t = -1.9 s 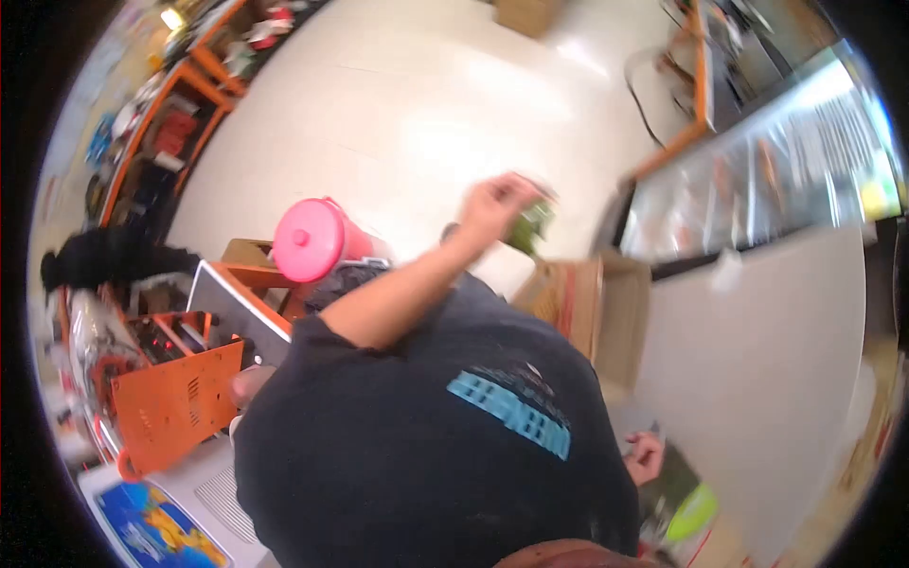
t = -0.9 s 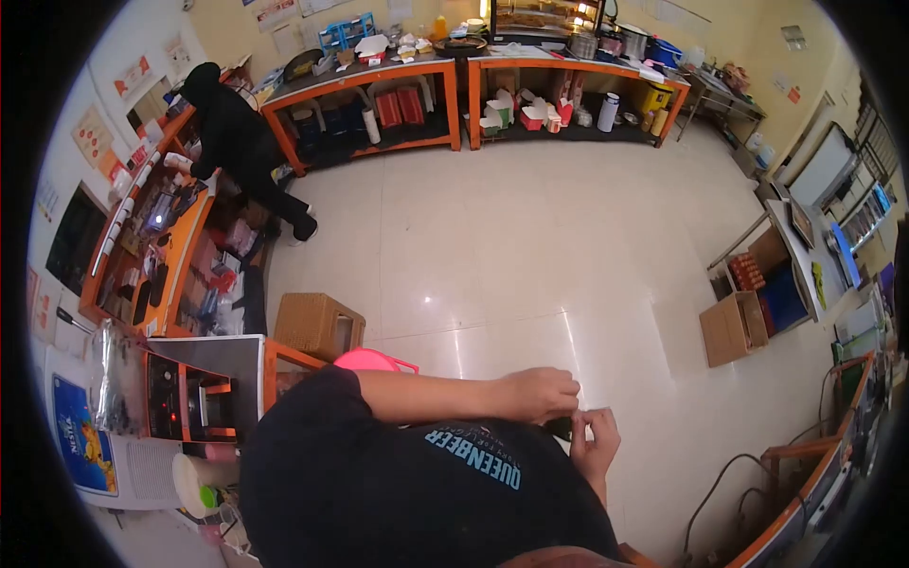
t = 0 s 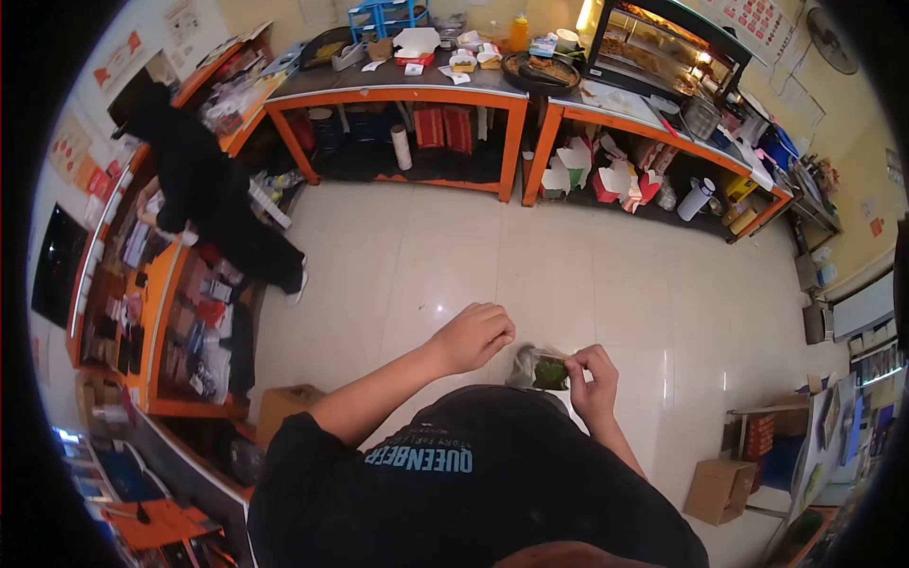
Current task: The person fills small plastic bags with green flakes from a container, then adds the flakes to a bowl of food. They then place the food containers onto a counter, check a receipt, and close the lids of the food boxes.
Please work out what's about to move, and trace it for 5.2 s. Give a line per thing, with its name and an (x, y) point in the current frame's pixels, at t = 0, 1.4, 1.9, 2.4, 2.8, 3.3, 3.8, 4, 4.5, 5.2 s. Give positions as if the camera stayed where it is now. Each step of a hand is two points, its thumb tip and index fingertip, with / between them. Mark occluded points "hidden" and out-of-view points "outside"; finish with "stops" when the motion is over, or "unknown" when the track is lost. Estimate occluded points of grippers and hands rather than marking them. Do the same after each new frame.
small plastic bag of green flakes: (547, 372) (488, 77) (469, 65) (499, 47) (503, 46) (463, 65) hidden hidden hidden hidden
small plastic bag of green flakes: (551, 373) (485, 68) (466, 59) (505, 50) (509, 48) (481, 49) hidden hidden hidden hidden
short paper receipt: (372, 65) (372, 65) (372, 65) (372, 65) (372, 65) (372, 65) (371, 61) (368, 60) (356, 54) (336, 63)
left hand: (511, 341)/(510, 337) (418, 59)/(417, 58) (371, 146)/(372, 152) (344, 106)/(357, 116) (338, 107)/(348, 116) (343, 100)/(348, 112) (376, 65)/(373, 60) (375, 66)/(369, 62) (363, 62)/(357, 61) (343, 70)/(335, 69)
right hand: (568, 359)/(573, 364) (490, 62)/(491, 63) (475, 53)/(474, 54) (510, 43)/(511, 45) (509, 46)/(513, 49) (481, 47)/(484, 49) (375, 49)/(375, 45) (375, 45)/(376, 45) (376, 33)/(377, 31) (382, 35)/(383, 33)

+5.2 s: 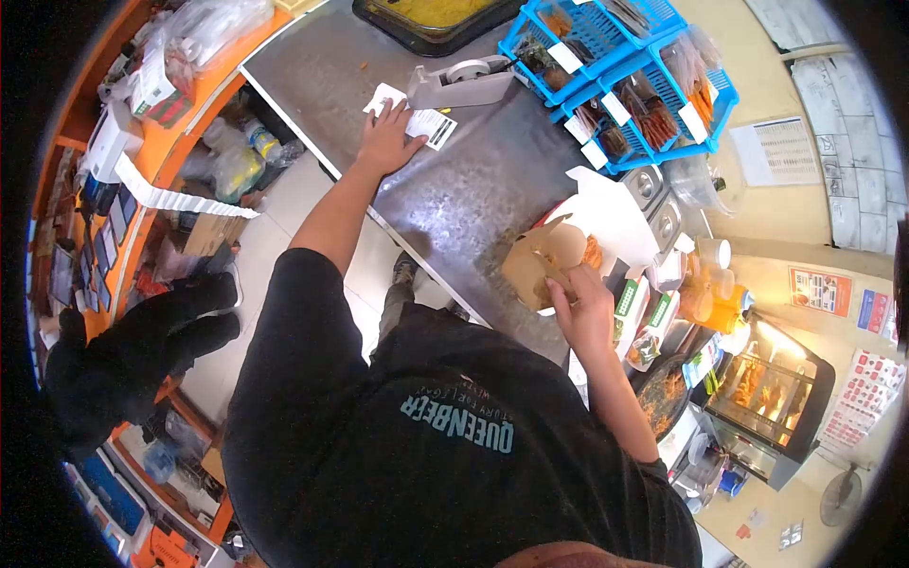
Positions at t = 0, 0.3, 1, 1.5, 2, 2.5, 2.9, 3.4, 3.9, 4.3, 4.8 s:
brown paper food bowl: (544, 261) (520, 275) outside outside outside outside outside outside outside outside outside
left hand: (421, 137)/(408, 107) (413, 241)/(451, 243) outside outside outside outside outside outside outside outside outside
right hand: (555, 283)/(565, 283) (515, 334)/(517, 331) (356, 564)/(343, 564) (283, 538)/(283, 538) outside outside outside outside outside outside outside

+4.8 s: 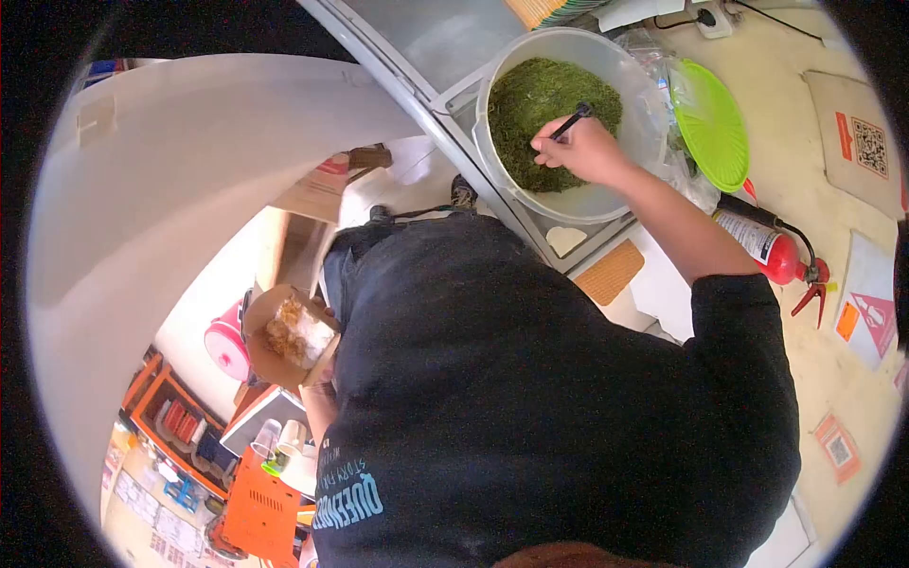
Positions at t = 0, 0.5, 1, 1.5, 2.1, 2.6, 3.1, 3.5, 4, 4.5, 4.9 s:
brown paper food bowl: (291, 337) (298, 251) (467, 132) (361, 168) (281, 312) (235, 379) (220, 368) (258, 381) (262, 374) (259, 376) (265, 353)
lime green round lid: (710, 125) (710, 125) (710, 125) (710, 125) (711, 119) (750, 123) (579, 141) (579, 141) (686, 126) stops
black spoon: (562, 129) (605, 135) (543, 171) (615, 152) (532, 169) stops
nearly empty small clear plastic bag: hidden hidden hidden hidden hidden hidden hidden hidden (528, 210) (534, 194) (617, 152)
left hand: (267, 388)/(282, 354) (243, 262)/(277, 229) (346, 119)/(463, 99) (327, 133)/(381, 107) (283, 309)/(288, 282) (234, 402)/(229, 372) (220, 378)/(221, 345) (260, 389)/(258, 354) (266, 380)/(267, 347) (269, 377)/(271, 347) (271, 362)/(273, 328)
right hand: (538, 143)/(539, 145) (600, 129)/(589, 132) (590, 228)/(587, 200) (597, 146)/(598, 142) (694, 171)/(695, 124) (770, 158)/(783, 155) (551, 225)/(566, 208) (588, 206)/(599, 162) (620, 205)/(608, 181) (563, 220)/(554, 208) (626, 165)/(633, 149)

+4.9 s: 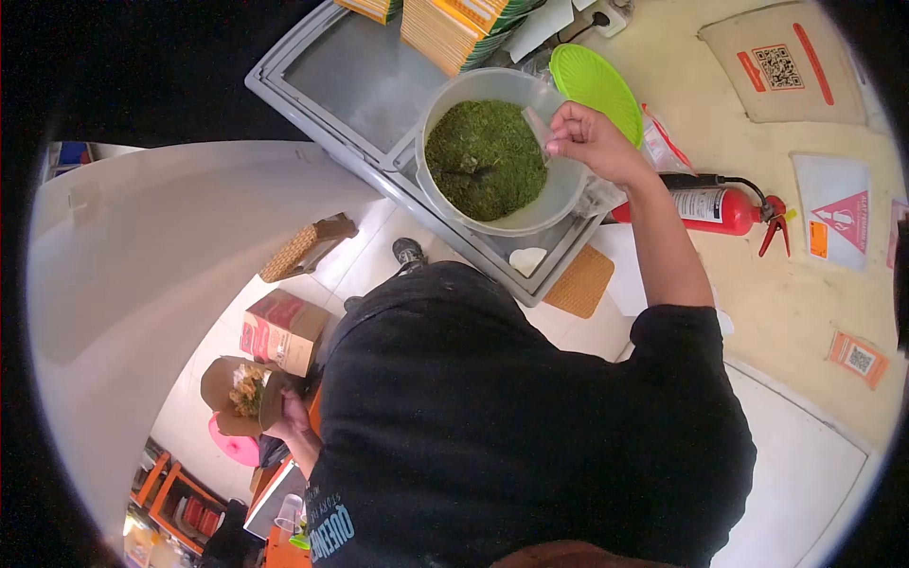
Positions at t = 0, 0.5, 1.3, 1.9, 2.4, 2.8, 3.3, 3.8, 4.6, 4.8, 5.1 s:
brown paper food bowl: (243, 395) (248, 405) (256, 412) (299, 526) (394, 534) (371, 519) (346, 532) (273, 515) (120, 404) (94, 409) (84, 409)
lime green round lid: (596, 94) (596, 94) (597, 71) (517, 114) (517, 114) (517, 114) (517, 114) (517, 114) hidden hidden hidden
nearly empty small clear plastic bag: (538, 132) (637, 131) hidden hidden hidden hidden hidden hidden hidden hidden hidden
red-printed cardboard box: (284, 331) (284, 331) (284, 331) (284, 331) (284, 331) (265, 323) (216, 344) (222, 234) (188, 253) hidden hidden
left hand: (249, 402)/(250, 370) (256, 406)/(257, 376) (259, 421)/(258, 393) (296, 533)/(277, 509) (390, 536)/(379, 518) (369, 514)/(364, 499) (334, 531)/(320, 510) (258, 515)/(246, 488) (128, 429)/(121, 401) (100, 430)/(93, 404) (87, 426)/(83, 403)
right hand: (551, 146)/(555, 132) (649, 130)/(649, 119) (595, 122)/(611, 114) (318, 376)/(299, 360) (325, 354)/(320, 356) (297, 348)/(299, 344) (177, 339)/(175, 333) (279, 259)/(281, 253) (213, 293)/(213, 286) (159, 305)/(157, 298) (85, 388)/(75, 367)

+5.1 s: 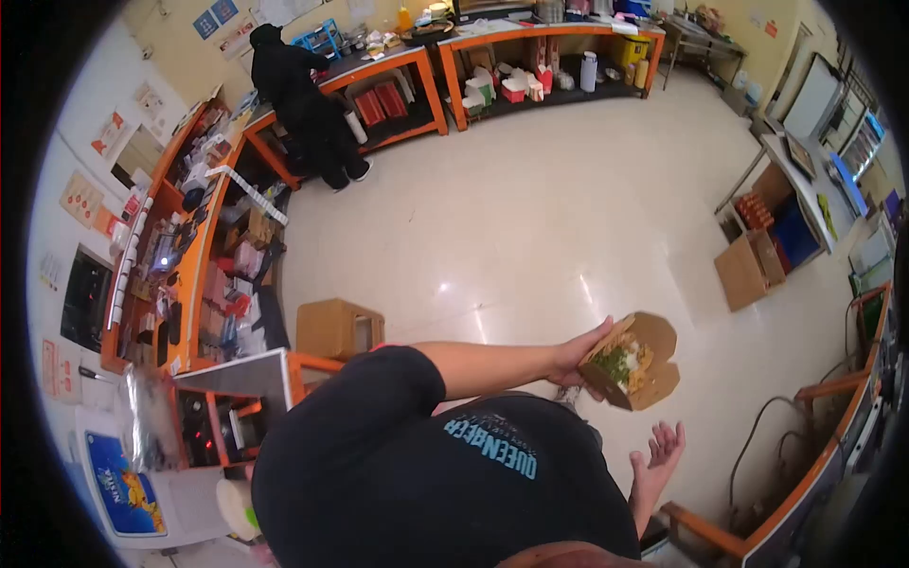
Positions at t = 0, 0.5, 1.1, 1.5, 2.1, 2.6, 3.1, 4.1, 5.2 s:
brown paper food bowl: (629, 362) (514, 139) (456, 61) (394, 48) (326, 49) (311, 67) hidden hidden (312, 67)
left hand: (608, 310)/(639, 346) (473, 133)/(496, 138) (415, 83)/(418, 89) (400, 139)/(407, 151) (324, 84)/(327, 95) (356, 87)/(365, 96) (351, 60)/(348, 62) (374, 57)/(362, 57) (369, 53)/(359, 55)
right hand: (631, 449)/(675, 421) (520, 148)/(520, 116) (450, 63)/(459, 59) (393, 48)/(398, 43) (326, 51)/(331, 42) (315, 64)/(319, 58) (371, 49)/(373, 50) (380, 44)/(380, 45) (315, 25)/(317, 25)

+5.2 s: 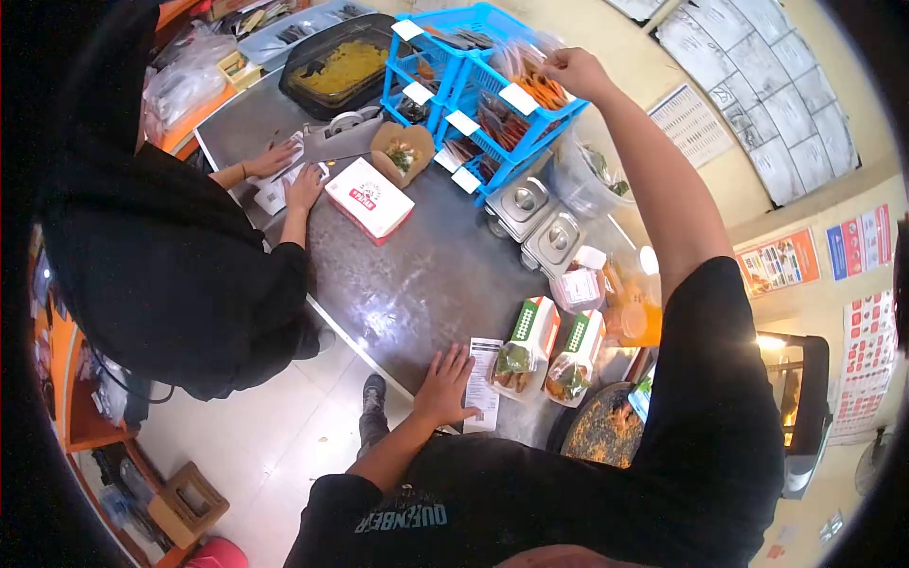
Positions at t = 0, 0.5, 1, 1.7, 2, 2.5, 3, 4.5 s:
clear packet of dark red seasoning: hidden hidden hidden hidden hidden hidden (413, 73) (608, 342)

